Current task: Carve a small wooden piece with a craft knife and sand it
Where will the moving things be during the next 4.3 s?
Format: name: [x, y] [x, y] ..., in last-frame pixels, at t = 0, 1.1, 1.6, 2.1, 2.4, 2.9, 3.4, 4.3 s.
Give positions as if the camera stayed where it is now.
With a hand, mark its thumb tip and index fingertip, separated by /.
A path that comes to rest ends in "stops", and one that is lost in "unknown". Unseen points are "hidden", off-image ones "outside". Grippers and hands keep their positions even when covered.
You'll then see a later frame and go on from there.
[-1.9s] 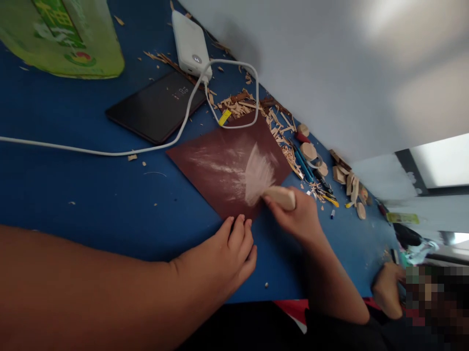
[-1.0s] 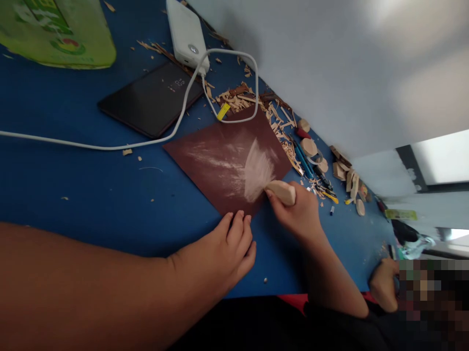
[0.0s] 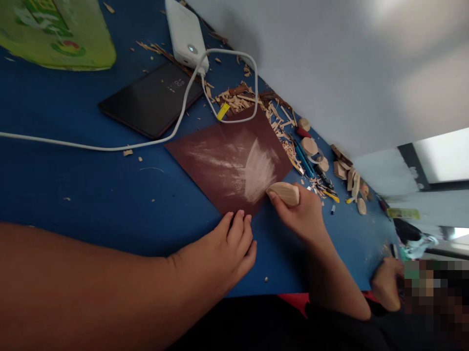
small carved wooden piece: [285, 193] [270, 205] [273, 211] [275, 206] [274, 207] [272, 212] [287, 187] [289, 182]
left hand: [236, 272]/[255, 242] [240, 269]/[257, 241] [236, 276]/[256, 241] [236, 270]/[256, 242] [234, 275]/[256, 243] [236, 275]/[255, 242] [228, 281]/[255, 244] [232, 267]/[256, 243]
right hand: [268, 200]/[278, 205] [257, 207]/[266, 209] [258, 214]/[267, 215] [263, 205]/[273, 209] [263, 203]/[275, 207] [266, 202]/[278, 207] [274, 193]/[283, 198] [275, 189]/[283, 193]

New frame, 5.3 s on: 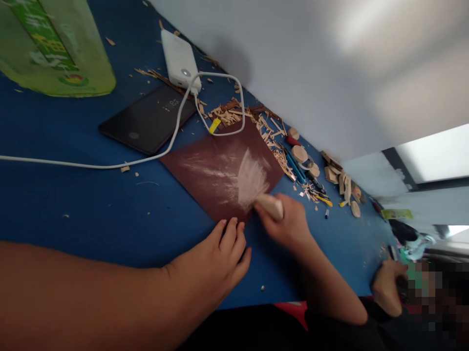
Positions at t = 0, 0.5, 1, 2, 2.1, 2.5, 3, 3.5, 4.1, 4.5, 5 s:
small carved wooden piece: [269, 206] [286, 184] [278, 194] [291, 185] [288, 185] [286, 189] [287, 189] [282, 182] [275, 204] [282, 195] [271, 209]
reddish-brown sandpaper sheet: [224, 171] [226, 167] [226, 170] [238, 175] [241, 176] [240, 180] [240, 181] [223, 182] [220, 183] [218, 182] [215, 185]
left hand: [228, 278]/[251, 250] [229, 277]/[252, 250] [229, 277]/[252, 248] [229, 296]/[243, 243] [227, 283]/[232, 234] [236, 308]/[242, 246] [221, 316]/[240, 246] [235, 310]/[250, 260] [230, 289]/[245, 256] [231, 289]/[244, 256] [234, 292]/[246, 256]
right hand: [263, 201]/[272, 205] [270, 194]/[278, 195] [263, 201]/[272, 204] [280, 185]/[285, 183] [278, 186]/[282, 185] [277, 189]/[282, 190] [276, 188]/[282, 190] [273, 182]/[274, 178] [268, 203]/[275, 206] [270, 199]/[279, 204] [268, 203]/[277, 208]

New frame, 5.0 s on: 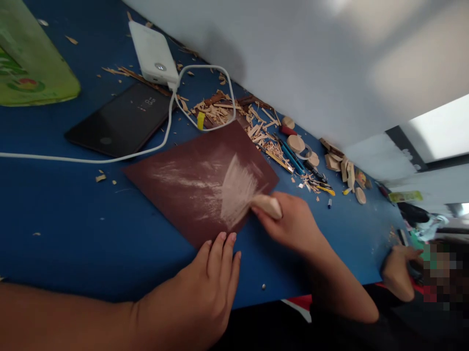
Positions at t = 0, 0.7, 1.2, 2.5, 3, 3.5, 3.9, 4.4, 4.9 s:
small carved wooden piece: [267, 205] [284, 183] [277, 182] [262, 205] [265, 198] [271, 182] [251, 210] [267, 182] [269, 179]
right hand: [263, 199]/[273, 203] [269, 194]/[278, 196] [263, 190]/[271, 191] [256, 198]/[265, 198] [256, 200]/[265, 202] [254, 195]/[262, 197] [246, 203]/[255, 203] [254, 191]/[259, 189] [253, 191]/[259, 193]

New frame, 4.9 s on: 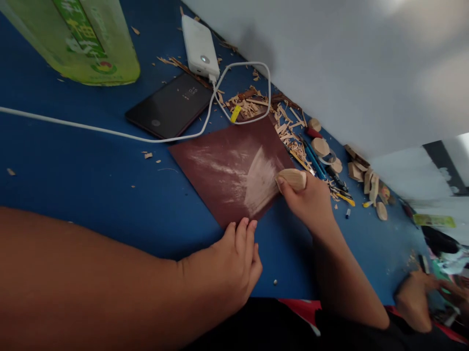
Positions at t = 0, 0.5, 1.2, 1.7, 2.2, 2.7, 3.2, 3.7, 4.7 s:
small carved wooden piece: [292, 178] [279, 186] [293, 170] [291, 170] [290, 164] [271, 192] [257, 198] [253, 193] [268, 180]
right hand: [275, 187]/[280, 191] [264, 193]/[270, 194] [280, 173]/[282, 170] [282, 175]/[288, 164] [273, 177]/[284, 176] [264, 188]/[276, 186] [252, 192]/[264, 187] [246, 192]/[258, 186] [253, 189]/[267, 187]

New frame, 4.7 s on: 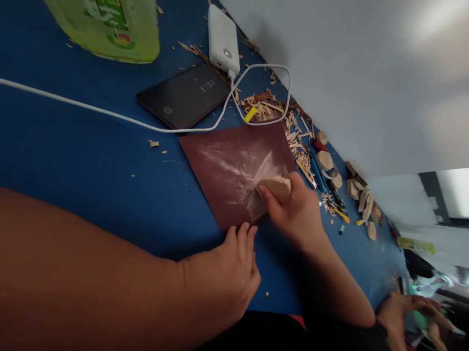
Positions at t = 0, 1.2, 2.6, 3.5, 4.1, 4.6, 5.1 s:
small carved wooden piece: [276, 187] [269, 207] [264, 205] [293, 179] [283, 180] [276, 183] [275, 187]
right hand: [259, 195]/[273, 194] [254, 209]/[269, 209] [254, 209]/[268, 210] [277, 185]/[289, 190] [264, 190]/[279, 194] [259, 190]/[273, 193] [264, 190]/[278, 193]

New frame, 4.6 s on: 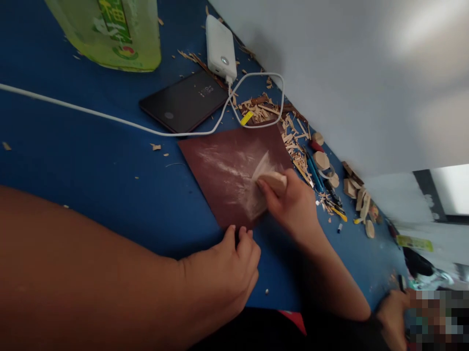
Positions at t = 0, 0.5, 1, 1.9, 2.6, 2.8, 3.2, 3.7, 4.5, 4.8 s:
small carved wooden piece: [273, 182] [272, 187] [267, 204] [269, 212] [278, 204] [286, 194] [279, 204] [300, 181] [308, 180] [301, 179]
left hand: [248, 287]/[252, 258] [248, 285]/[252, 255] [248, 287]/[252, 257] [248, 285]/[253, 257] [246, 285]/[254, 256] [246, 285]/[254, 258] [246, 284]/[253, 257] [244, 284]/[255, 256] [240, 286]/[253, 257] [237, 305]/[264, 255]
right hand: [256, 190]/[270, 193] [262, 190]/[275, 193] [264, 194]/[276, 197] [261, 207]/[275, 211] [272, 202]/[283, 208] [271, 204]/[285, 209] [276, 196]/[289, 203] [286, 190]/[298, 195] [298, 177]/[306, 179] [296, 178]/[297, 176]

